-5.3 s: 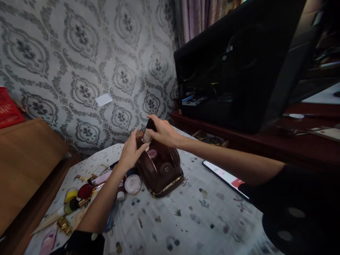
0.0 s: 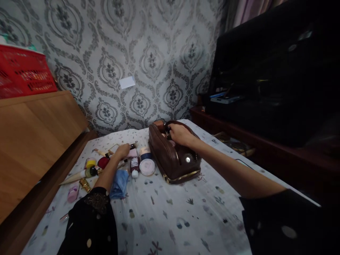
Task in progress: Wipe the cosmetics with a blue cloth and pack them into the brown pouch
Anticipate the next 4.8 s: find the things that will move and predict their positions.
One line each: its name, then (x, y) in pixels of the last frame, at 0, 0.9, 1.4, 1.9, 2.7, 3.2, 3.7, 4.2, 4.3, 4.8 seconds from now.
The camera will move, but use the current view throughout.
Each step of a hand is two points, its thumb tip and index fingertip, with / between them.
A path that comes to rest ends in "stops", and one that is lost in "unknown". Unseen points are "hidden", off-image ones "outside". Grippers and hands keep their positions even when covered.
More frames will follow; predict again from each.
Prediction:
blue cloth: (120, 183) (120, 183) (120, 183) (120, 183) (109, 178) (107, 178) (118, 178) (137, 176) (137, 176) (131, 180)
dark bottle with silver cap: (132, 147) (126, 136) (133, 158) (131, 161) (127, 166) (119, 171) (133, 177) (140, 172) (140, 172) (136, 178)
burgundy bottle with white cap: (134, 166) (130, 155) hidden hidden (130, 157) stops
left hand: (133, 149)/(131, 146) (127, 138)/(125, 135) (136, 149)/(136, 156) unknown
right hand: (170, 132)/(168, 131) (122, 173)/(120, 166) (123, 178)/(118, 171) (138, 182)/(134, 173) (139, 180)/(139, 169) (121, 172)/(117, 168) (135, 171)/(135, 170) (137, 174)/(136, 167) (137, 173)/(136, 167) (139, 168)/(141, 170)

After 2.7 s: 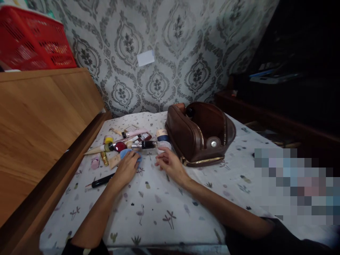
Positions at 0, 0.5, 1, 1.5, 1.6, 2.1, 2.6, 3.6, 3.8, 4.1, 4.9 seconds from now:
blue cloth: (126, 154) (125, 154) (135, 156) (155, 155) (154, 155) (148, 159) (153, 158) (148, 162) (154, 165) (151, 162) (147, 160)
dark bottle with silver cap: (144, 145) (136, 149) (151, 155) (159, 151) (159, 151) (154, 156) (157, 154) (153, 160) (157, 159) (154, 157) (153, 157)
left hand: (137, 161)/(141, 160) (134, 158)/(138, 158) (134, 155)/(135, 151) (154, 160)/(157, 153) (154, 161)/(157, 153) (147, 162)/(149, 159) (157, 164)/(154, 149) (146, 163)/(152, 155) (152, 166)/(155, 152) (148, 161)/(151, 156) (149, 163)/(150, 152)
right hand: (157, 158)/(156, 149) (138, 150)/(135, 146) (154, 149)/(153, 149) (156, 152)/(154, 146) (157, 151)/(154, 147) (158, 147)/(159, 150) (157, 150)/(157, 148) (153, 153)/(158, 157) (155, 153)/(158, 155) (154, 155)/(153, 150) (154, 155)/(153, 149)

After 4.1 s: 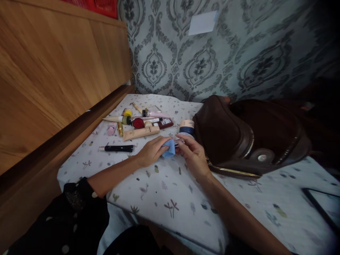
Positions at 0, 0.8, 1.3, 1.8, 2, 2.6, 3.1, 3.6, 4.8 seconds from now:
blue cloth: (169, 148) (164, 144) (163, 145) (166, 145) (163, 142) (161, 142) (163, 147) (158, 141) (159, 157)
dark bottle with silver cap: (177, 145) (175, 143) (175, 145) (173, 144) (169, 146) (168, 146) (175, 144) (172, 145) (172, 148)
left hand: (169, 146)/(172, 142) (168, 148)/(171, 138) (168, 151)/(170, 140) (165, 143)/(170, 141) (163, 139)/(165, 142) (165, 142)/(169, 139) (168, 153)/(174, 137) (162, 139)/(168, 142) (161, 133)/(161, 146)
right hand: (178, 142)/(176, 136) (178, 142)/(177, 136) (177, 140)/(180, 144) (175, 142)/(174, 139) (174, 142)/(175, 146) (174, 143)/(174, 142) (174, 142)/(175, 141) (183, 136)/(185, 144) (165, 155)/(165, 144)

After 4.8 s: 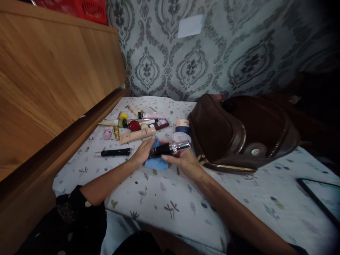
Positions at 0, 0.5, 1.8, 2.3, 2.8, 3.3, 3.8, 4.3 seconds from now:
blue cloth: (156, 159) (162, 158) (160, 162) (162, 163) (161, 163) (162, 166) (156, 158) (186, 169)
dark bottle with silver cap: (168, 149) (173, 147) (163, 143) (164, 145) (166, 144) (167, 147) (175, 142) (190, 135)
left hand: (156, 134)/(157, 147) (160, 141)/(162, 143) (159, 139)/(159, 135) (158, 137)/(160, 138) (158, 137)/(158, 137) (161, 139)/(160, 141) (157, 149)/(157, 145) (178, 136)/(184, 129)
right hand: (161, 156)/(160, 145) (167, 150)/(166, 148) (166, 147)/(168, 143) (170, 141)/(164, 148) (172, 143)/(166, 148) (170, 145)/(164, 150) (183, 139)/(172, 144) (214, 140)/(196, 122)

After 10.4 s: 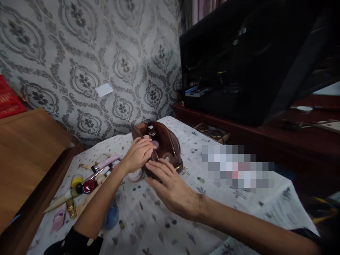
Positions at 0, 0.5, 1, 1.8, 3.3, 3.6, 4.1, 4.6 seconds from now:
left hand: (151, 148)/(157, 149) (147, 151)/(148, 145) (132, 175)/(133, 164) (134, 181)/(132, 167) (124, 167)/(125, 160) (125, 163)/(123, 159) (121, 168)/(118, 165) (105, 158)/(102, 157)
right hand: (157, 181)/(145, 178) (161, 182)/(153, 182) (134, 195)/(130, 195) (138, 189)/(128, 189) stops

